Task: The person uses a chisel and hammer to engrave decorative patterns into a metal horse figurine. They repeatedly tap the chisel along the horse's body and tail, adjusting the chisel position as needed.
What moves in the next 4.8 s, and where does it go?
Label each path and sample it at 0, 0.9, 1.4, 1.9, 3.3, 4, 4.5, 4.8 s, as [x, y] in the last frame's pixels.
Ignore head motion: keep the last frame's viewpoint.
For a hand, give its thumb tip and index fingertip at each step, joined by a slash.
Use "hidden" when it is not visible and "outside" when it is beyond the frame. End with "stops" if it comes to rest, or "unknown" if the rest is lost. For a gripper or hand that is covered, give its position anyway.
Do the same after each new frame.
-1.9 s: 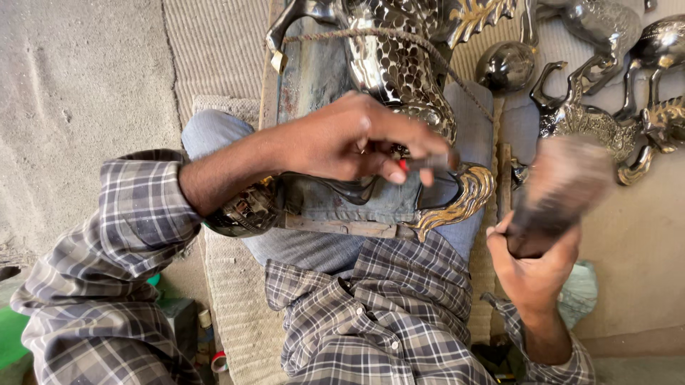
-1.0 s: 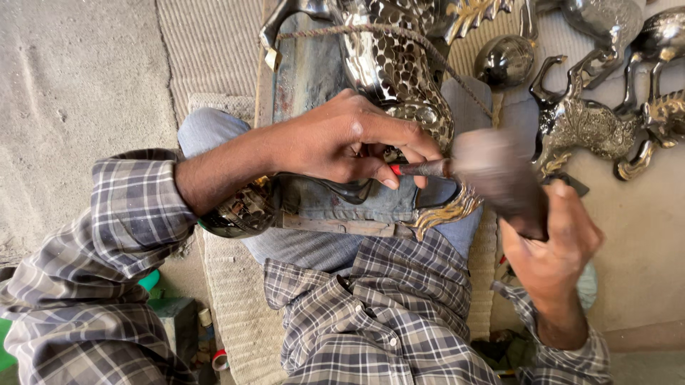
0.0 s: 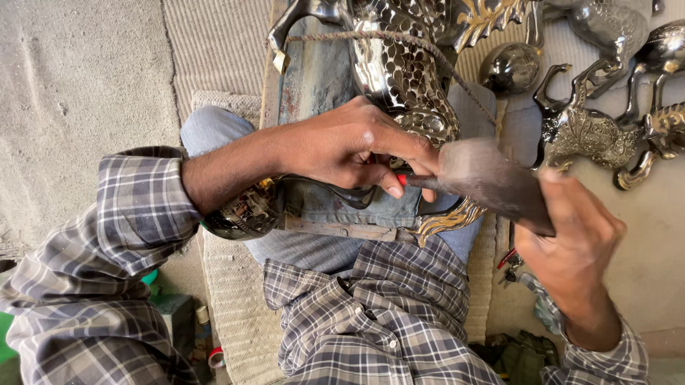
metal chisel with red band: [420, 181] [423, 181] [424, 175] [430, 164] [431, 173] [432, 172] [433, 168] [438, 156]
dark wooden mallet block: [497, 186] [515, 191] [627, 220] [592, 224] [632, 164] [595, 171] [660, 212] [549, 200]
left hand: [400, 192]/[448, 170] [401, 187]/[448, 168] [397, 179]/[442, 162] [418, 182]/[466, 144] [410, 182]/[454, 163] [393, 167]/[457, 155] [406, 163]/[459, 147] [418, 173]/[461, 140]
right hand: [522, 201]/[564, 177] [530, 203]/[563, 181] [532, 208]/[572, 175] [486, 218]/[556, 198] [534, 198]/[593, 165] [552, 200]/[584, 170] [550, 201]/[588, 173] [537, 216]/[605, 186]

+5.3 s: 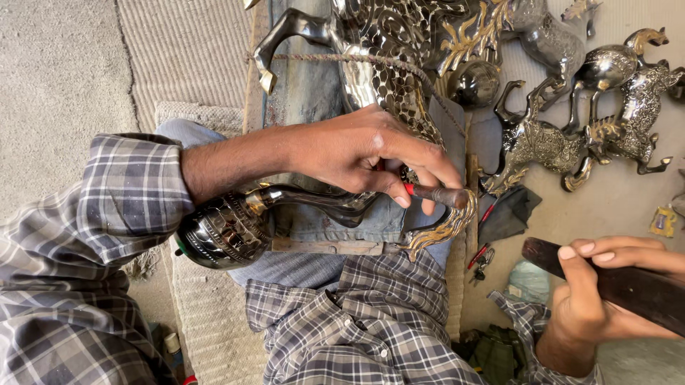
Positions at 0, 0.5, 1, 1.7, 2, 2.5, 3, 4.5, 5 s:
metal chisel with red band: [428, 194] [430, 193] [431, 194] [433, 192] [430, 190] [437, 174] [445, 177] [439, 180] [439, 181]
dark wooden mallet block: [621, 287] [575, 209] [592, 203] [544, 199] [509, 206] [512, 178] [530, 202] [505, 172] [499, 183]
left hand: [409, 204]/[459, 181] [409, 205]/[460, 182] [411, 206]/[461, 181] [385, 177]/[463, 177] [382, 176]/[461, 178] [421, 182]/[471, 157] [426, 194]/[480, 163] [412, 186]/[458, 174] [418, 187]/[472, 168]
right hand: [568, 241]/[643, 262] [527, 222]/[615, 199] [527, 216]/[581, 197] [547, 214]/[574, 186] [542, 217]/[570, 190] [525, 217]/[568, 189] [458, 234]/[496, 222] [511, 207]/[561, 167] [523, 201]/[579, 176]

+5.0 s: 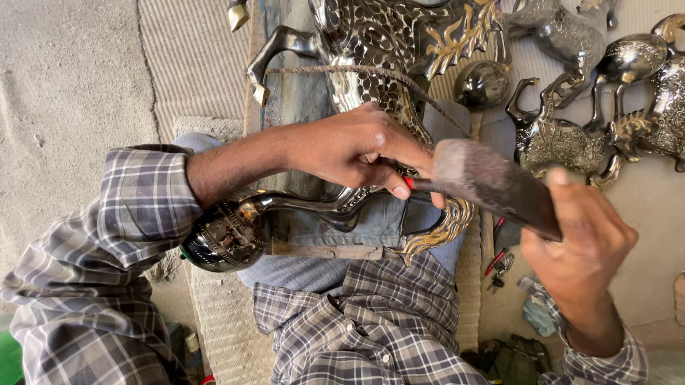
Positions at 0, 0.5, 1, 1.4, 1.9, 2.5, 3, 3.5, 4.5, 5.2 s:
metal chisel with red band: [425, 185] [430, 185] [434, 169] [435, 169] [435, 176] [443, 167] [434, 184] [436, 186] [435, 186] [437, 179]
dark wooden mallet block: [496, 185] [576, 187] [558, 177] [628, 226] [602, 163] [546, 230] [610, 291] [526, 204] [534, 195] [635, 252]
left hand: [405, 192]/[456, 172] [404, 185]/[457, 172] [421, 191]/[463, 156] [416, 187]/[459, 157] [414, 192]/[453, 163] [426, 191]/[470, 164] [407, 192]/[462, 172] [405, 186]/[464, 175] [411, 197]/[461, 179] [417, 191]/[466, 163]
right hand: [524, 204]/[576, 177] [530, 218]/[564, 182] [530, 209]/[597, 181] [542, 217]/[622, 192] [505, 211]/[549, 181] [463, 244]/[513, 216] [541, 271]/[653, 282] [507, 232]/[574, 220] [528, 220]/[577, 190] [549, 227]/[680, 207]

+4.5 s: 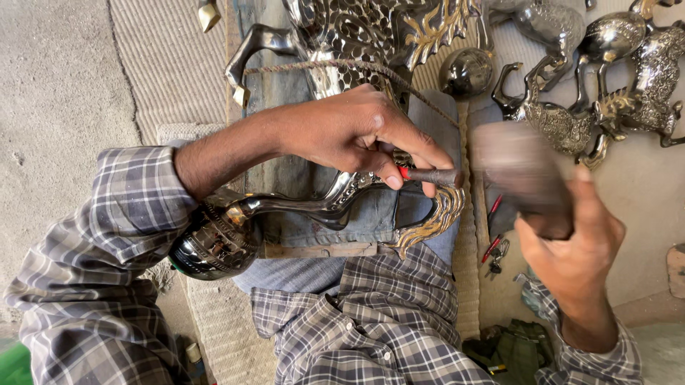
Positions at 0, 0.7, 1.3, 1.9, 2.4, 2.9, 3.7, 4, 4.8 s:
metal chisel with red band: [424, 175] [425, 168] [428, 163] [421, 203] [420, 203] [417, 200] [418, 195] [417, 192] [428, 183]
dark wooden mallet block: [523, 179] [625, 227] [548, 234] [609, 352] [599, 305] [503, 257] [510, 254] [506, 243] [512, 221]
left hand: [400, 188]/[449, 166] [406, 182]/[453, 150] [411, 181]/[461, 157] [387, 205]/[450, 211] [384, 206]/[447, 210] [383, 204]/[449, 207] [388, 201]/[452, 205] [390, 199]/[454, 203] [402, 197]/[460, 185]
right hand: [519, 204]/[565, 170] [541, 209]/[667, 179] [466, 227]/[529, 215] [553, 270]/[608, 289] [520, 241]/[536, 246] [506, 231]/[549, 238] [522, 232]/[571, 229] [529, 232]/[553, 235] [534, 223]/[554, 221]

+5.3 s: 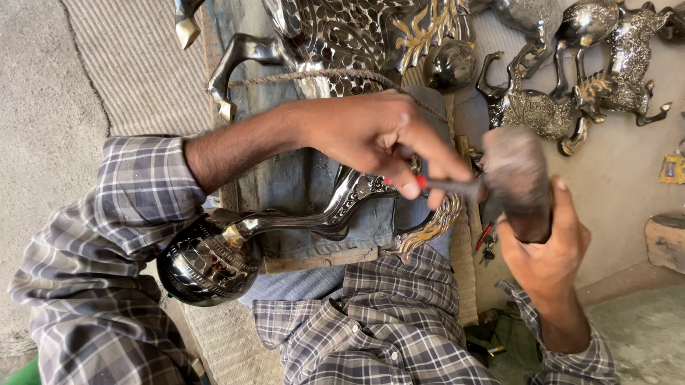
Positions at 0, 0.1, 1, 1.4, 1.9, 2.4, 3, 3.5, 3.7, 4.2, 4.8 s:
metal chisel with red band: [439, 184] [445, 162] [434, 204] [433, 204] [433, 204] [433, 203] [434, 200] [433, 195] [449, 170] [446, 187] [455, 159]
dark wooden mallet block: [518, 182] [571, 199] [611, 307] [573, 268] [523, 260] [569, 261] [585, 270] [500, 231] [563, 216] [505, 202] [575, 218]
left hand: [418, 200]/[475, 182] [422, 186]/[477, 158] [403, 207]/[458, 213] [402, 208]/[457, 214] [400, 205]/[455, 212] [403, 206]/[456, 214] [405, 207]/[460, 213] [409, 200]/[464, 206] [425, 194]/[484, 172] [418, 200]/[473, 188] [434, 181]/[483, 161]
right hand: [510, 217]/[560, 196] [494, 215]/[540, 198] [561, 251]/[615, 267] [532, 242]/[583, 242] [515, 227]/[581, 229] [513, 220]/[574, 225] [520, 224]/[570, 222] [524, 217]/[554, 219] [527, 206]/[551, 198] [508, 216]/[525, 218] [477, 214]/[515, 201]

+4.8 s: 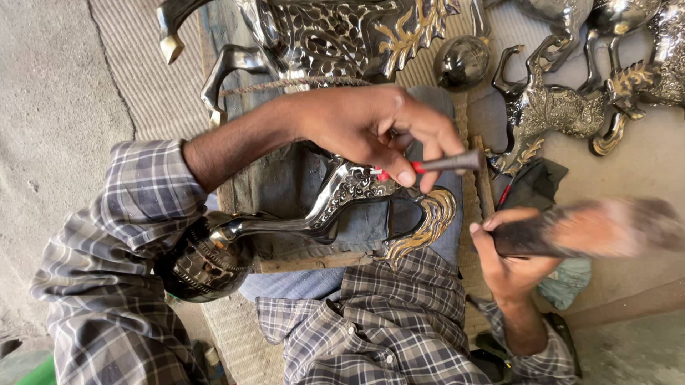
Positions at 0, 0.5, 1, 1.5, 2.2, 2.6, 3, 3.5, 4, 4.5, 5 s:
metal chisel with red band: [433, 166] [429, 188] [430, 189] [428, 190] [428, 188] [427, 187] [434, 181] [444, 116] [248, 215] [238, 200] [299, 193]
dark wooden mallet block: [583, 229] [590, 229] [524, 201] [601, 184] [507, 186] [500, 191] [549, 171] [561, 158] [525, 154] [425, 188] [481, 111]
large engraved metal horse with gold mane and tail: [324, 78] [324, 78] [324, 78] [324, 78] [324, 78] [324, 78] [324, 78] [324, 78] [333, 103] [311, 128] [311, 128]
left hand: [412, 189]/[464, 168] [403, 198]/[461, 183] [405, 199]/[462, 189] [404, 200]/[461, 190] [401, 199]/[444, 197] [404, 196]/[458, 192] [412, 196]/[464, 181] [438, 145]/[485, 101] [267, 226]/[266, 204] [265, 204]/[241, 188] [319, 200]/[293, 170]
right hand: [478, 221]/[517, 208] [498, 231]/[587, 230] [492, 221]/[582, 214] [501, 212]/[551, 189] [517, 210]/[552, 190] [517, 201]/[554, 190] [518, 202]/[580, 180] [485, 207]/[537, 176] [444, 211]/[478, 171] [396, 252]/[411, 218] [453, 198]/[479, 147]

